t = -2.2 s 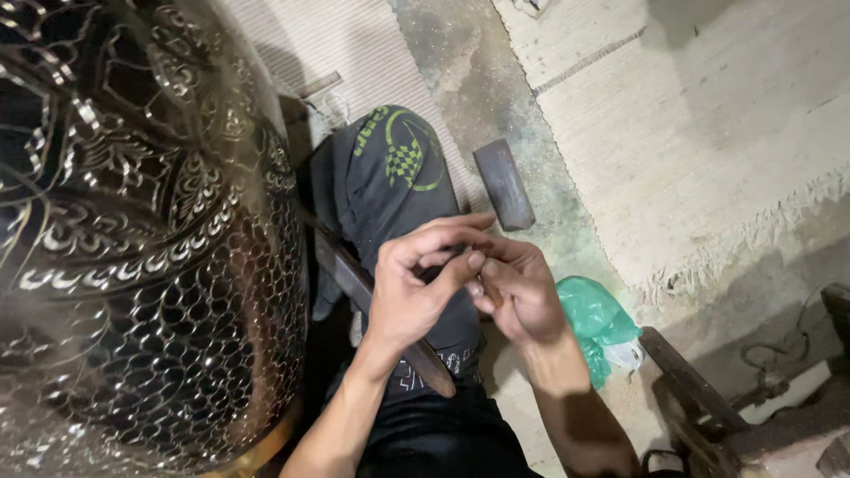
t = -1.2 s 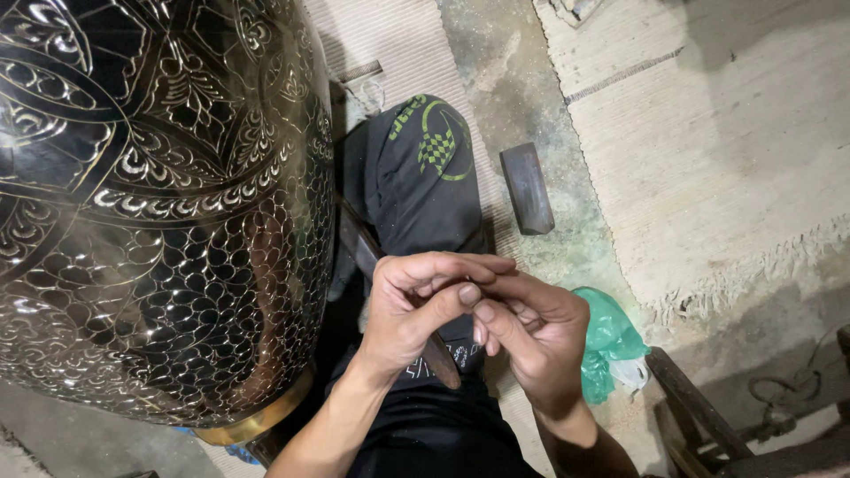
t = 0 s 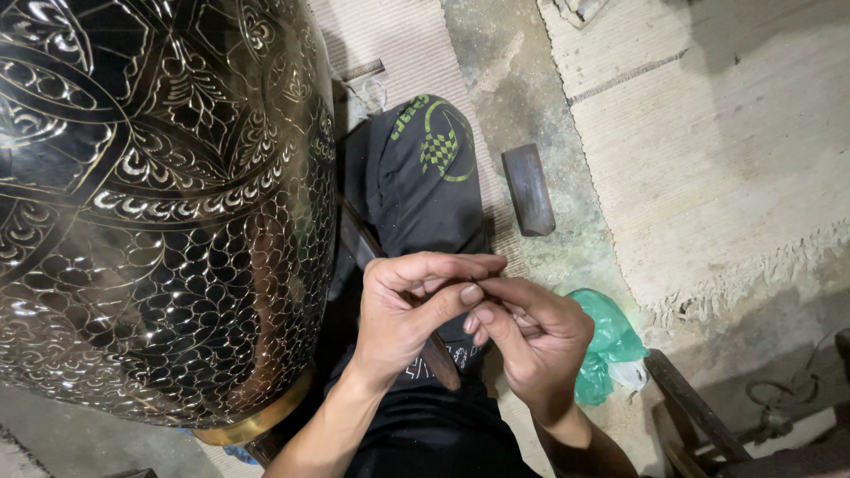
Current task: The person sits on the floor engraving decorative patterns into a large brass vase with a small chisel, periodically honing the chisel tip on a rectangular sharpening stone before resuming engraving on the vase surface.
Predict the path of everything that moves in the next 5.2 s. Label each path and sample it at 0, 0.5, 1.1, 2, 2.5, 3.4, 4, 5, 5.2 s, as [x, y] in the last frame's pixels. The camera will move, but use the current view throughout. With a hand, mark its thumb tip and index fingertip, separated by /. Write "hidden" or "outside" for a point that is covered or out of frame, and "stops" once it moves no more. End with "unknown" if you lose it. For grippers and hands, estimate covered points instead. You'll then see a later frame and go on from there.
small chisel with orange-brown handle: [478, 295] [481, 291] [483, 299] [504, 319] [505, 324] [580, 210] [561, 192] [550, 224] [553, 229]
left hand: [471, 287]/[482, 267] [471, 286]/[483, 270] [473, 290]/[484, 271] [474, 265]/[505, 276] [483, 289]/[500, 268] [512, 252]/[519, 220] [531, 250]/[516, 219] [511, 279]/[505, 254] [515, 274]/[503, 253]
right hand: [480, 301]/[475, 281] [485, 298]/[476, 279] [490, 307]/[474, 285] [518, 282]/[479, 295] [511, 282]/[475, 300] [569, 202]/[574, 190] [551, 186]/[558, 172] [535, 233]/[539, 218] [536, 235]/[540, 221]

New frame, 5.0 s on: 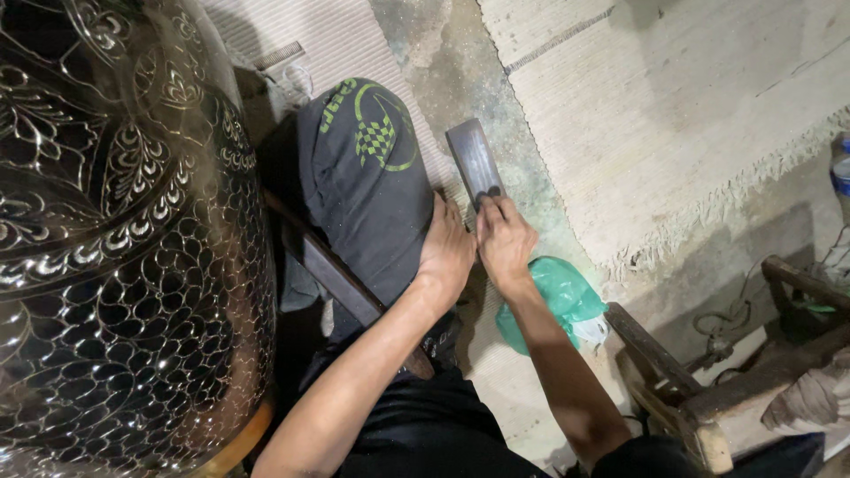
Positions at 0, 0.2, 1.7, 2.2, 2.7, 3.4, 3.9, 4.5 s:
small chisel with orange-brown handle: [493, 197] [496, 201] hidden hidden hidden [501, 184] [500, 180] [496, 148]
left hand: [465, 250]/[458, 228] [469, 246]/[456, 227] [471, 222]/[460, 206] [471, 228]/[466, 215] [471, 223]/[462, 211] [469, 228]/[461, 217] [468, 225]/[462, 215] [468, 222]/[457, 205]
right hand: [481, 206]/[482, 192] [481, 209]/[483, 195] [487, 170]/[479, 153] [486, 154]/[478, 139] [484, 149]/[476, 135] [496, 183]/[486, 166] [491, 179]/[484, 164] [489, 153]/[480, 138]

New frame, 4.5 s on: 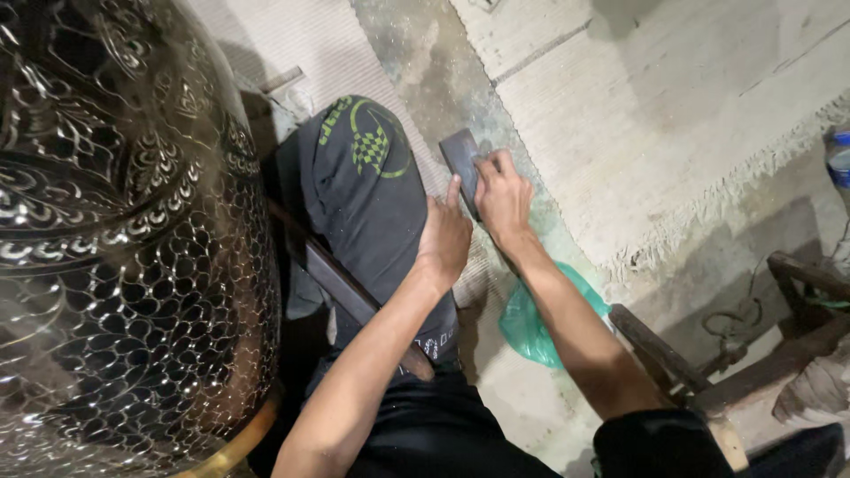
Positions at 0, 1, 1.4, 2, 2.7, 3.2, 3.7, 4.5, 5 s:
small chisel with orange-brown handle: [486, 158] hidden hidden [492, 185] hidden hidden hidden hidden hidden
right hand: [479, 164]/[470, 150] [489, 177]/[479, 163] [482, 160]/[473, 156] [484, 182]/[475, 168] [470, 145]/[468, 139] [471, 144]/[467, 141] [470, 154]/[463, 147] [474, 168]/[469, 159] [473, 160]/[468, 156]

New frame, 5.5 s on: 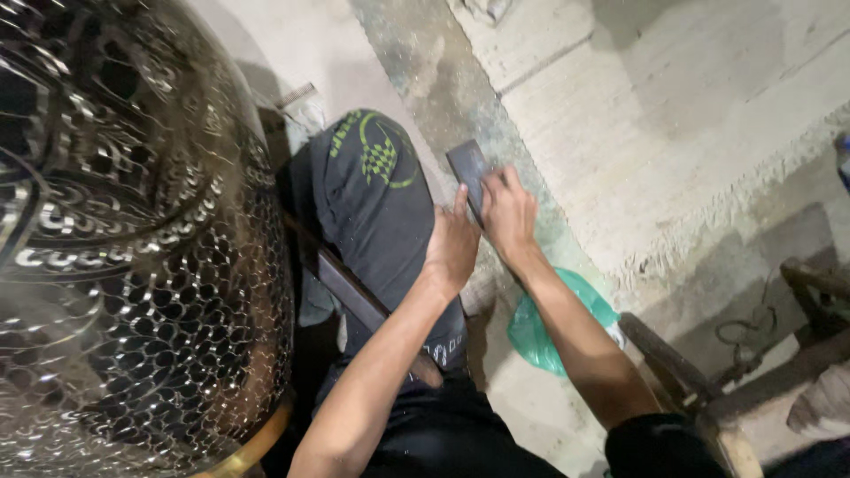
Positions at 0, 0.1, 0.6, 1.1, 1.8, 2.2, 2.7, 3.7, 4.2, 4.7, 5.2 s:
small chisel with orange-brown handle: hidden hidden [498, 201] hidden hidden hidden [493, 174] [416, 293] [402, 304] [391, 310] [381, 312]
left hand: [469, 236]/[463, 224] [471, 238]/[463, 221] [467, 244]/[459, 229] [466, 240]/[458, 227] [468, 238]/[463, 223] [466, 238]/[460, 222] [466, 235]/[463, 226] [407, 301]/[406, 284] [390, 310]/[394, 294] [366, 314]/[385, 297] [374, 315]/[375, 298]
right hand: [484, 179]/[479, 175] [485, 194]/[480, 185] [488, 200]/[483, 190] [490, 199]/[483, 190] [485, 188]/[480, 182] [484, 187]/[481, 180] [481, 162]/[481, 155] [433, 283]/[411, 277] [411, 306]/[390, 297] [410, 305]/[388, 299] [394, 314]/[376, 303]

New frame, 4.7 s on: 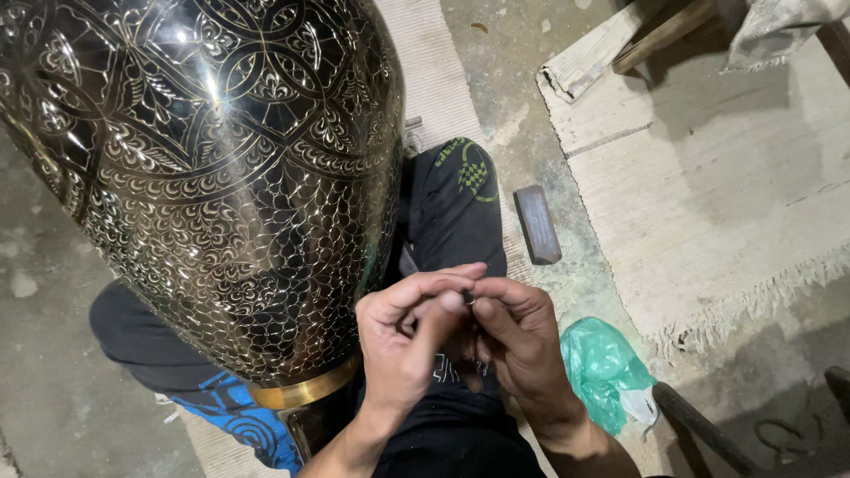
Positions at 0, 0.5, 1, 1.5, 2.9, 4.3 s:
small chisel with orange-brown handle: [469, 300] [462, 299] [494, 293] [564, 268] hidden hidden
left hand: [453, 294]/[470, 284] [458, 297]/[462, 283] [488, 289]/[498, 275] [514, 299]/[524, 287] [521, 304]/[517, 284] [522, 304]/[515, 289]
right hand: [484, 302]/[463, 296] [470, 304]/[455, 294] [495, 302]/[489, 285] [552, 252]/[556, 249] [542, 242]/[544, 238] [542, 227]/[544, 224]

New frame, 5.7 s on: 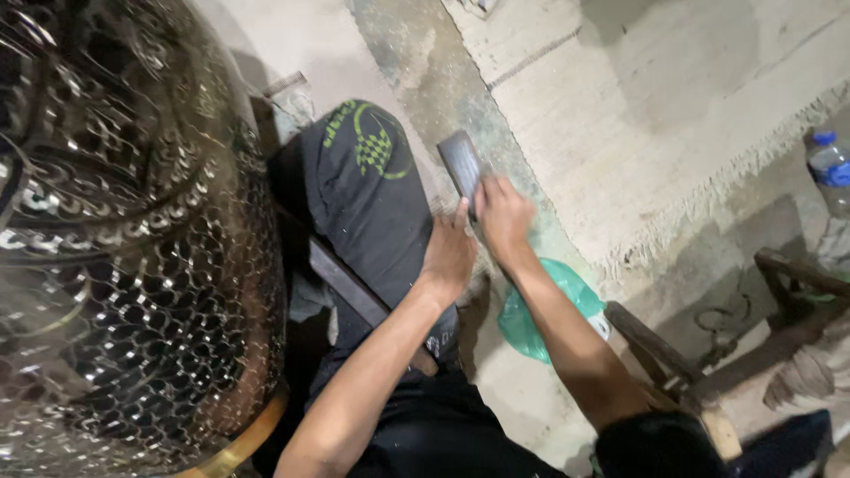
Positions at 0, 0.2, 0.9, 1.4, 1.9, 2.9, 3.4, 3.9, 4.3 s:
left hand: [471, 246]/[462, 229] [473, 245]/[464, 231] [458, 255]/[453, 241] [457, 263]/[451, 241] [461, 252]/[455, 238] stops
right hand: [474, 170]/[475, 167] [473, 168]/[475, 164] [476, 171]/[477, 166] [472, 164]/[472, 158] [470, 159]/[470, 156] [470, 173]/[471, 167] [474, 180]/[474, 177] [476, 192]/[477, 185] [474, 185]/[475, 180]

